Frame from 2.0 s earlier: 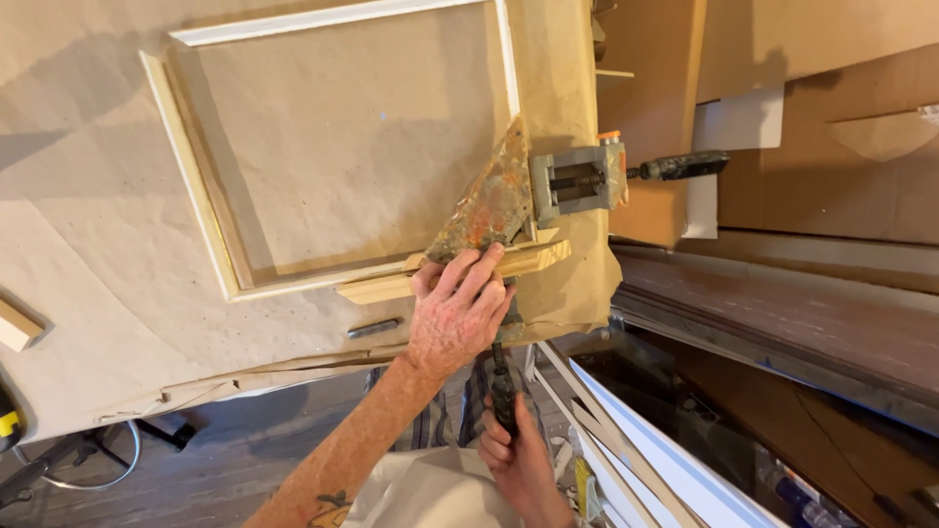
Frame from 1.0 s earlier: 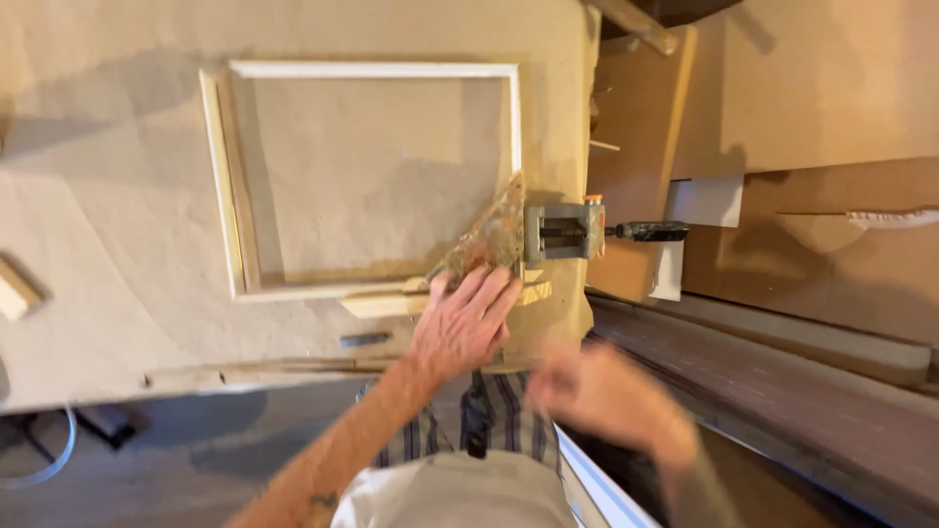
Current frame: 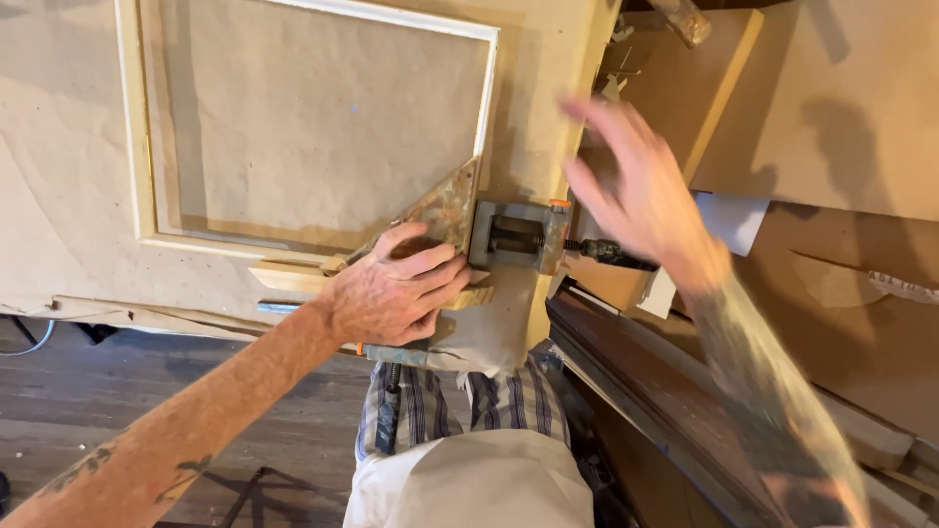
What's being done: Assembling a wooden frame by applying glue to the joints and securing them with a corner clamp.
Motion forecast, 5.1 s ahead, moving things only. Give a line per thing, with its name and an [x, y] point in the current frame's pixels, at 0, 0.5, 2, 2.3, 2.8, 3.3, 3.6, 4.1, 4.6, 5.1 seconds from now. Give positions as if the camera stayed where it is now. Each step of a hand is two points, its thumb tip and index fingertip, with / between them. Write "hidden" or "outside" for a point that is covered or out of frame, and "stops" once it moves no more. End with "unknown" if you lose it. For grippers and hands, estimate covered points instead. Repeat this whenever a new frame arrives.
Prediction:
left hand: [444, 324]/[471, 278] [437, 304]/[477, 264] [436, 310]/[473, 267] [439, 310]/[475, 267] [439, 318]/[474, 277] [439, 311]/[458, 281] [442, 312]/[457, 282] [438, 306]/[452, 285] [433, 304]/[439, 296] [427, 311]/[441, 295]
right hand: [564, 166]/[562, 106] [631, 258]/[622, 245] [624, 270]/[626, 238] [620, 270]/[619, 244] [579, 260]/[599, 261] [577, 254]/[611, 252] [586, 258]/[608, 260] [592, 259]/[616, 267] [586, 286]/[615, 276] [584, 266]/[608, 267]

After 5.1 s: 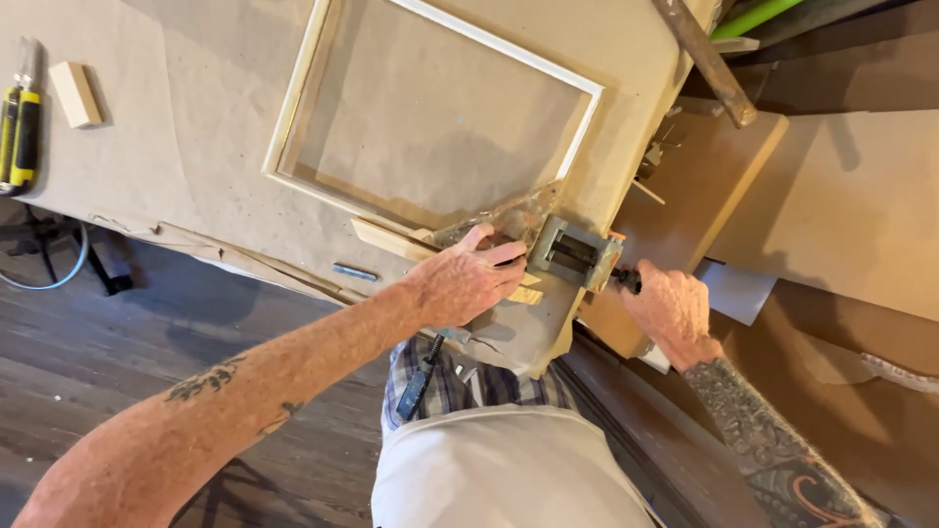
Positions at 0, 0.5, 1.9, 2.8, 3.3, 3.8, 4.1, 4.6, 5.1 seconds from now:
black clamp screw handle: [646, 286] [647, 290] [663, 278] stops
mitered scrap wood strip: [408, 248] [408, 248] [408, 248] [408, 248] [435, 264] stops
left hand: [497, 288]/[510, 277] [500, 287]/[517, 277] outside/[10, 279] [321, 279]/[322, 261] [442, 278]/[484, 268] [446, 275]/[487, 270] [446, 275]/[489, 270] [442, 271]/[487, 267] [372, 231]/[383, 230]
right hand: [623, 286]/[644, 291] [626, 287]/[641, 301] [21, 513]/[3, 400] [380, 442]/[373, 430] [438, 365]/[408, 376] [427, 370]/[408, 391] [453, 402]/[410, 388] [420, 399]/[464, 394] [432, 291]/[523, 287]

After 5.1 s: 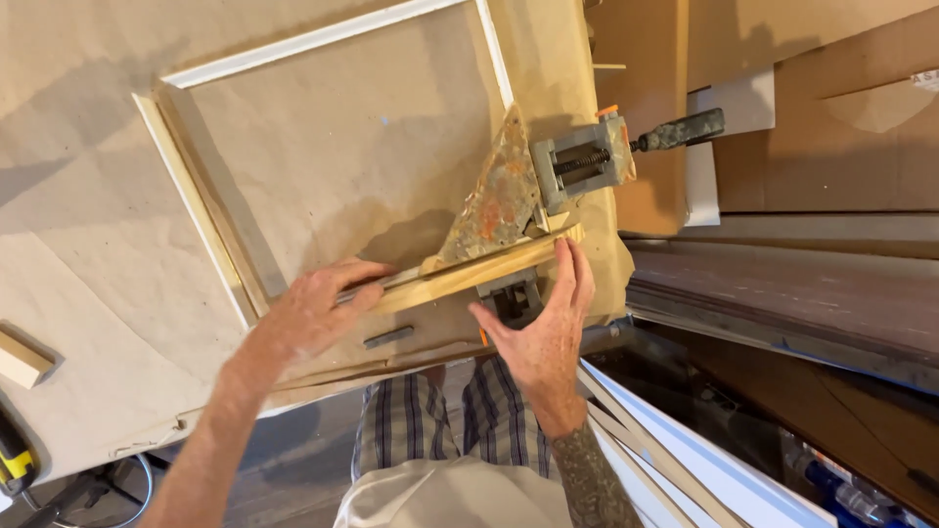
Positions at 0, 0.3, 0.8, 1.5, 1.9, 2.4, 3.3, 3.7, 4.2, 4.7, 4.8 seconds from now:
mitered scrap wood strip: [459, 276] [459, 274] [459, 277] [460, 279] [460, 277] [458, 278] [473, 273] [546, 235] [557, 228] [565, 231] [519, 263]
white-edged wooden frame: [352, 161] [357, 151] [364, 146] [369, 145] [371, 145] [374, 143] [386, 141] [417, 138] [426, 131] [434, 146] [433, 145]
left hand: [378, 287]/[387, 277] [381, 281]/[401, 268] [383, 285]/[399, 271] [392, 283]/[406, 267] [395, 280]/[409, 265] [398, 279]/[412, 264] [408, 274]/[421, 254] [534, 267]/[556, 222] [536, 257]/[562, 223] [539, 260]/[577, 231] [537, 258]/[575, 227]
right hand: [473, 303]/[559, 240] [477, 296]/[546, 243] [480, 292]/[522, 251] [487, 287]/[528, 250] [490, 286]/[531, 250] [492, 289]/[529, 252] [491, 291]/[527, 252] [501, 284]/[531, 255] stops

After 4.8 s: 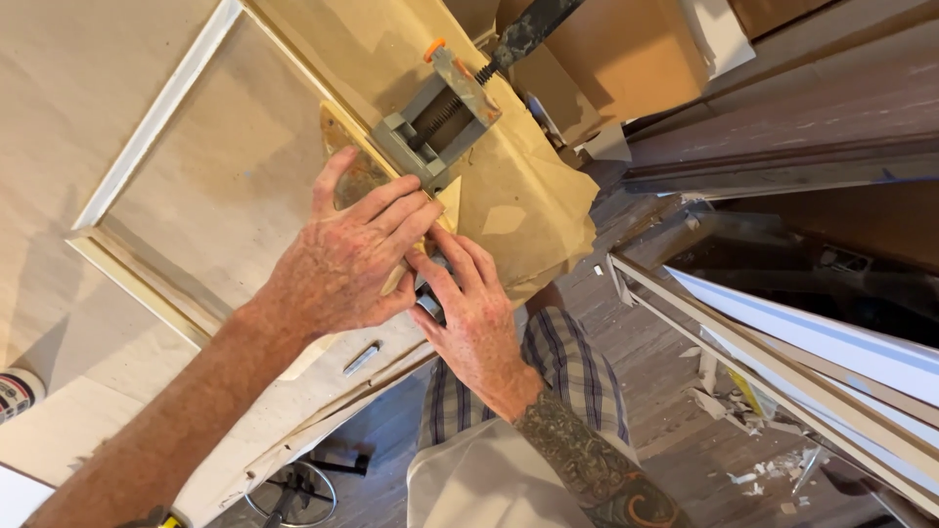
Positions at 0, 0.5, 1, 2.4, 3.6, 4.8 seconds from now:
black clamp screw handle: hidden hidden hidden [527, 376] [513, 369] [508, 350]
mitered scrap wood strip: [403, 267] [443, 213] [427, 244] [430, 240] stops
right hand: [405, 292]/[412, 249] [408, 293]/[415, 252] [449, 269]/[457, 226] [508, 390]/[523, 345] [503, 373]/[496, 355] [489, 360]/[530, 380]

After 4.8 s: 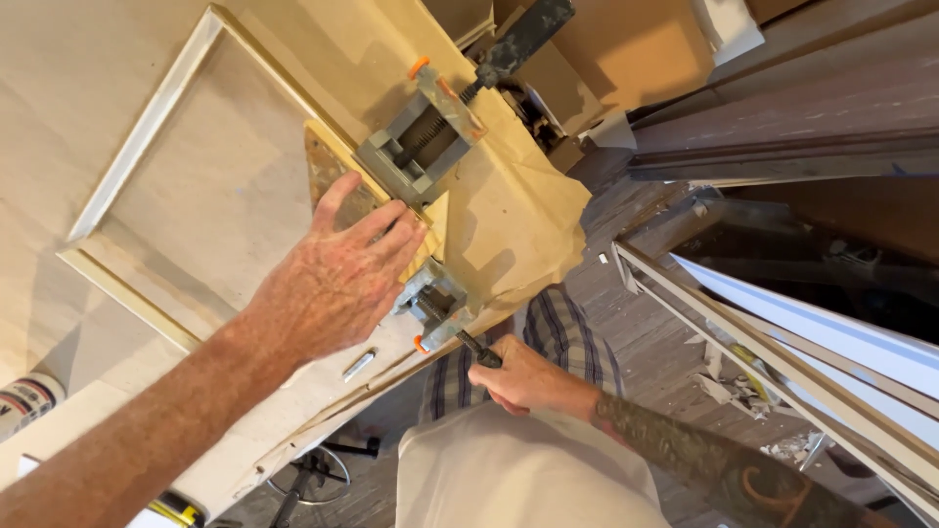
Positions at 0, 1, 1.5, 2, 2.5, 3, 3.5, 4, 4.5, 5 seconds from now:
black clamp screw handle: [496, 364] [501, 383] [501, 383] [501, 383] [501, 383] [513, 384] [501, 388] [506, 392] [510, 372] [509, 408]
black clamp screw handle: [525, 38] [525, 38] [525, 38] [525, 38] [525, 38] [525, 38] [525, 38] [525, 38] [538, 41] [518, 67]
mitered scrap wood strip: [420, 252] [425, 246] [431, 242] [357, 316] stops
white-edged wooden frame: [238, 213] [254, 203] [250, 203] [251, 243] stops
left hand: [407, 281]/[420, 230] [409, 289]/[414, 232] [421, 214]/[424, 207] [404, 383]/[412, 411] [479, 400]/[491, 378] [519, 369]/[531, 359] [498, 367]/[539, 393] [521, 374]/[531, 382] [535, 340]/[535, 374] [446, 392]/[447, 376]
right hand: [476, 377]/[513, 399] [456, 303]/[456, 240] [490, 311]/[503, 272] [493, 342]/[498, 336] [575, 335]/[574, 346] [475, 227]/[506, 227] [472, 235]/[493, 242] [531, 96]/[506, 42] [509, 84]/[565, 57] [518, 126]/[494, 61]

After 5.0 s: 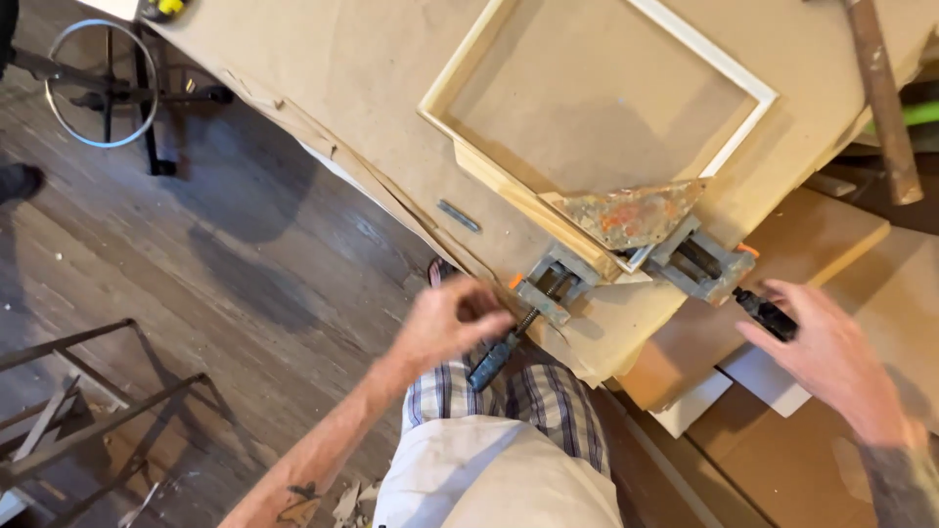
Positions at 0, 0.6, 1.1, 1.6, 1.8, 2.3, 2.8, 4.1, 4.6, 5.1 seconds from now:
strip of metal brad nails: [459, 216] [455, 225] [296, 417] [357, 509] outside outside outside outside outside outside
left hand: [502, 309]/[495, 301] [464, 239]/[470, 227] [301, 424]/[324, 396] [352, 512]/[376, 487] outside/[403, 525] outside outside outside outside outside
right hand: [741, 326]/[770, 297] [611, 388]/[612, 356] [312, 428]/[294, 410] [374, 502]/[360, 507] [427, 500]/[417, 500] outside outside outside outside outside

